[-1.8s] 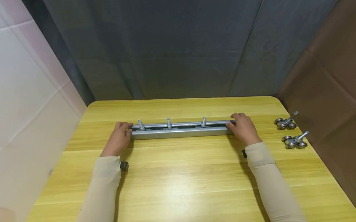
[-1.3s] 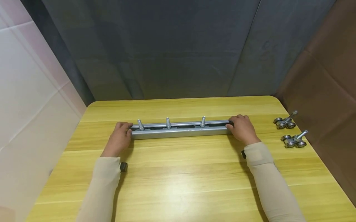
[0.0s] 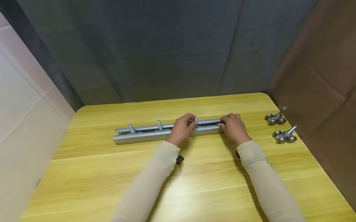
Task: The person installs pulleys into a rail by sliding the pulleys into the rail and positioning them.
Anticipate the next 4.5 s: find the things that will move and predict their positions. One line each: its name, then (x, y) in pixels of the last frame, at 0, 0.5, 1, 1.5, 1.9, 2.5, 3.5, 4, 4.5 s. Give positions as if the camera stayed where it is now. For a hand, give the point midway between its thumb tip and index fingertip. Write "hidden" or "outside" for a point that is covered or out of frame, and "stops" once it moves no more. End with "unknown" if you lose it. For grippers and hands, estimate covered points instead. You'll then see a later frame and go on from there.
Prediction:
metal four-wheel pulley with bolt: (196, 122) (193, 122) (187, 123) (180, 124) (176, 124) stops
left hand: (190, 120) (186, 120) (179, 121) (173, 121) (169, 122) (166, 122) (122, 122) (117, 130) (118, 131)

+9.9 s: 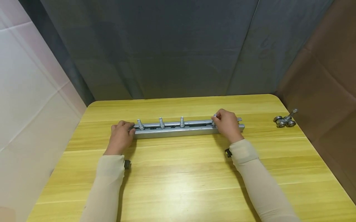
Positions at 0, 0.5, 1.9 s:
metal four-wheel pulley with bolt: (214, 121) (207, 121) (200, 122)
right hand: (206, 118) (199, 119) (214, 113)

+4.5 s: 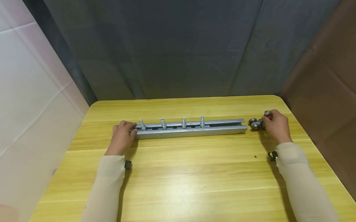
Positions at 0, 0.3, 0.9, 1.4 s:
metal four-wheel pulley with bolt and nut: (259, 123) (253, 122) (246, 121) (230, 121)
right hand: (256, 117) (249, 116) (237, 118) (222, 120)

